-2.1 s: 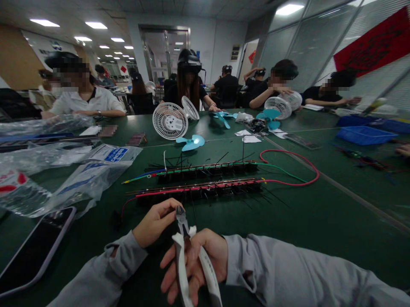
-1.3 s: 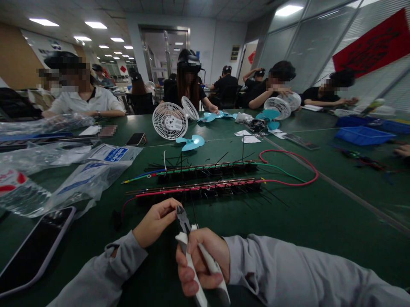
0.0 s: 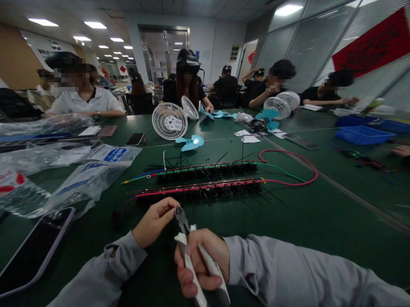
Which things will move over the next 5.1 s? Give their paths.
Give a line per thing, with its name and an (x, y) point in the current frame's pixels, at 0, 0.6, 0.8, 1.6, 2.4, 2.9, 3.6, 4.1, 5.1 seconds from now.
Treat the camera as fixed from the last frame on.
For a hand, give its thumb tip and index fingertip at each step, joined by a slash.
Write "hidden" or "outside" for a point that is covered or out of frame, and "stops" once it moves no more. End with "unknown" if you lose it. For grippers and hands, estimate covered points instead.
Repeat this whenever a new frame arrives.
right hand: (191, 249)/(181, 263) (194, 255)/(164, 270) (195, 257)/(161, 269) (190, 250)/(172, 267) (190, 249)/(182, 260) (195, 260)/(161, 268) (195, 256)/(161, 266) (193, 257)/(161, 267) (191, 251)/(183, 260)

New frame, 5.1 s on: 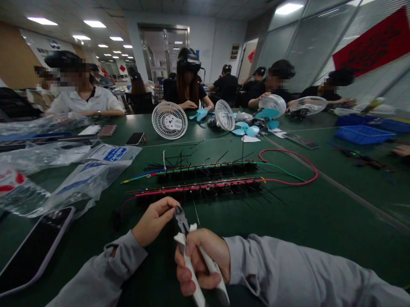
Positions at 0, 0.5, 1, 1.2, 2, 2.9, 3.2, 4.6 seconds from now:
right hand: (192, 250)/(184, 260) (191, 250)/(168, 265) (191, 248)/(185, 257) (191, 248)/(185, 257) (189, 249)/(168, 263) (195, 255)/(163, 268) (195, 256)/(161, 268) (191, 248)/(184, 259)

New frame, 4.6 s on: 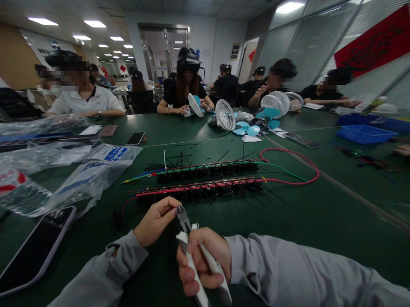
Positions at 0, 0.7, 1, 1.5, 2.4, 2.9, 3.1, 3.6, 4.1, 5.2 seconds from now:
right hand: (193, 248)/(186, 259) (192, 249)/(169, 263) (193, 244)/(183, 259) (192, 246)/(183, 259) (195, 255)/(163, 266) (194, 252)/(163, 265) (193, 251)/(164, 262) (189, 247)/(181, 259) (192, 248)/(185, 258) (191, 246)/(182, 260)

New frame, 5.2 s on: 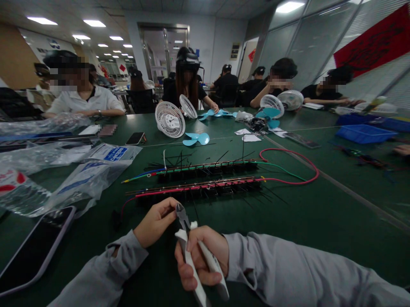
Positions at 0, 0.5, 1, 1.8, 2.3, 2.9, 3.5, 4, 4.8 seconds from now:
right hand: (191, 245)/(181, 259) (194, 253)/(164, 267) (195, 254)/(163, 266) (191, 252)/(167, 267) (190, 249)/(184, 258) (192, 249)/(168, 262) (191, 248)/(186, 256) (192, 247)/(186, 255) (194, 247)/(174, 259)

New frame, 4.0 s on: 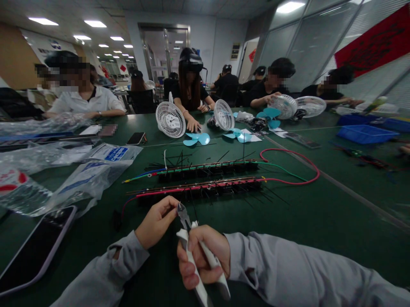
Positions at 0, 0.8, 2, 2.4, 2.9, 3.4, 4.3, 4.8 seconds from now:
right hand: (193, 247)/(187, 255) (195, 247)/(175, 259) (192, 241)/(185, 249) (192, 240)/(177, 252) (191, 241)/(176, 252) (189, 245)/(171, 254) (199, 256)/(160, 262) (200, 255)/(160, 264)

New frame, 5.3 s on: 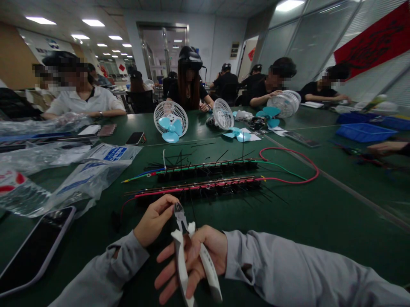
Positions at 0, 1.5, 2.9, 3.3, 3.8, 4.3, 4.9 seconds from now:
right hand: (197, 254)/(159, 261) (189, 245)/(183, 254) (199, 251)/(160, 261) (194, 249)/(163, 264) (191, 246)/(185, 255) (191, 245)/(185, 255) (191, 242)/(181, 256)

